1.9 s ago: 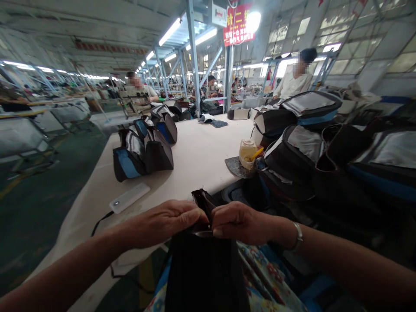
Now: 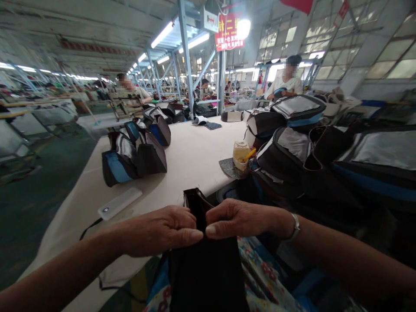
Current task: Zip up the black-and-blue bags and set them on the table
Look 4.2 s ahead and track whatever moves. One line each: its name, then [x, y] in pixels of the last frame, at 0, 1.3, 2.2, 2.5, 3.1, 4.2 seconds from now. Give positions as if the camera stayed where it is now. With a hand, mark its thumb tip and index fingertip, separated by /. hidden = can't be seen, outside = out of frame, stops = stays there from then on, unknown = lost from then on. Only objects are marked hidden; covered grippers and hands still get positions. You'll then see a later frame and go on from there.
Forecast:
black-and-blue zippered bag: [205, 258] [202, 264] [213, 256] [208, 245] [165, 224] [208, 250]
left hand: [203, 233]/[180, 242] [191, 236]/[183, 249] [205, 221]/[200, 230] [250, 222]/[240, 224] [128, 125]/[159, 138] [215, 237]/[209, 233]
right hand: [209, 234]/[225, 235] [203, 245]/[204, 238] [211, 198]/[214, 223] unknown

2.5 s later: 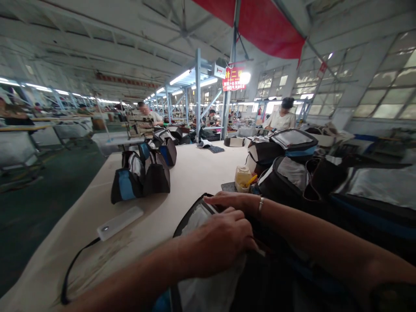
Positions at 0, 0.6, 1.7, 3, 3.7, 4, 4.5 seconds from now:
black-and-blue zippered bag: [218, 264] [184, 238] [217, 271] [214, 281] [227, 281] [219, 279] [200, 281]
left hand: [256, 244]/[247, 246] [167, 156]/[183, 164] [223, 258]/[217, 255] [221, 246]/[210, 264] [219, 254]/[223, 262] [197, 239]/[195, 248] [204, 256]/[197, 257]

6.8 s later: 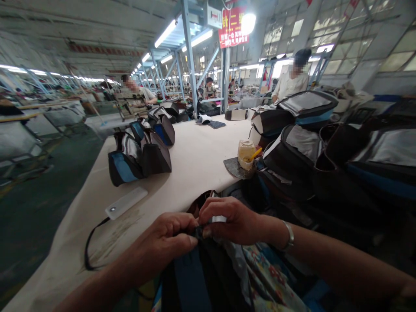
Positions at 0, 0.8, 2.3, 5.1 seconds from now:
black-and-blue zippered bag: [202, 262] [203, 260] [207, 266] [412, 130]
left hand: [194, 242]/[193, 246] [199, 242]/[195, 249] [199, 240]/[202, 249] unknown
right hand: [204, 241]/[203, 232] [204, 202]/[203, 214] [215, 238]/[211, 241] [399, 152]/[404, 149]

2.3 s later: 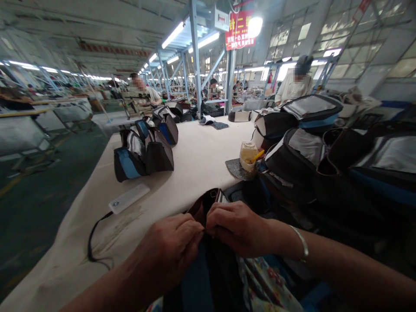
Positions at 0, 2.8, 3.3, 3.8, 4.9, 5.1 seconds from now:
black-and-blue zippered bag: [207, 260] outside stops
black-and-blue zippered bag: [157, 151] [157, 151] [152, 151] [169, 167] [218, 253] [219, 250]
right hand: [215, 233]/[211, 236] [401, 157]/[406, 154] unknown

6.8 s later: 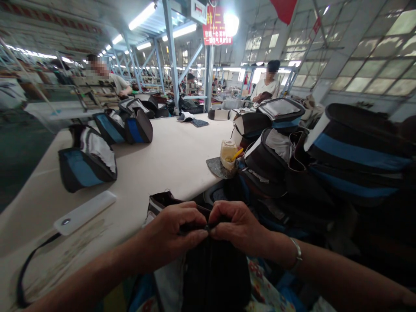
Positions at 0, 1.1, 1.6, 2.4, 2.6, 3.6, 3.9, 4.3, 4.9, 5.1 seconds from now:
black-and-blue zippered bag: [203, 263] [228, 273] [180, 286] [180, 277] [184, 275] [181, 275] [183, 274] [182, 279] [189, 278] [187, 279]
left hand: [205, 232]/[205, 234] [215, 255]/[211, 269] [146, 260]/[142, 269] [183, 246]/[181, 249] [185, 246]/[183, 248] [183, 237]/[178, 254] [184, 238]/[178, 255] [182, 217]/[173, 250] [192, 242]/[176, 260] [183, 226]/[174, 253]
right hand: [213, 234]/[213, 230] [238, 240]/[240, 245] [165, 252]/[176, 250] [192, 243]/[190, 233] [192, 248]/[193, 235] [187, 224]/[194, 232] [188, 238]/[191, 235] [200, 239]/[194, 245] [194, 247]/[205, 247] [195, 243]/[207, 243]

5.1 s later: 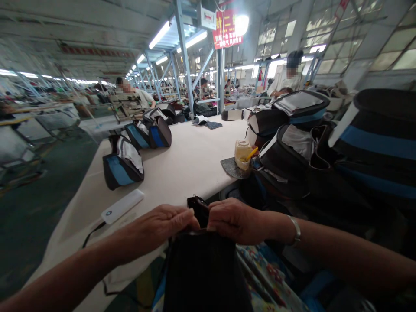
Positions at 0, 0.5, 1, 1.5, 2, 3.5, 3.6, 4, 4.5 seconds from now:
black-and-blue zippered bag: [203, 262] [203, 261] [207, 262] [206, 264] [209, 263] [216, 229] [219, 230] [224, 233] [198, 254]
left hand: [198, 217]/[191, 240] [195, 235]/[180, 246] [197, 234]/[183, 247] [195, 219]/[189, 241] [197, 226]/[187, 241] [210, 207]/[199, 209] [226, 214]/[217, 208] [217, 192]/[219, 198] [195, 201]/[198, 224]
right hand: [208, 232]/[219, 233] [206, 243]/[222, 236] [203, 240]/[210, 240] [206, 228]/[228, 227] [212, 236]/[233, 230] unknown

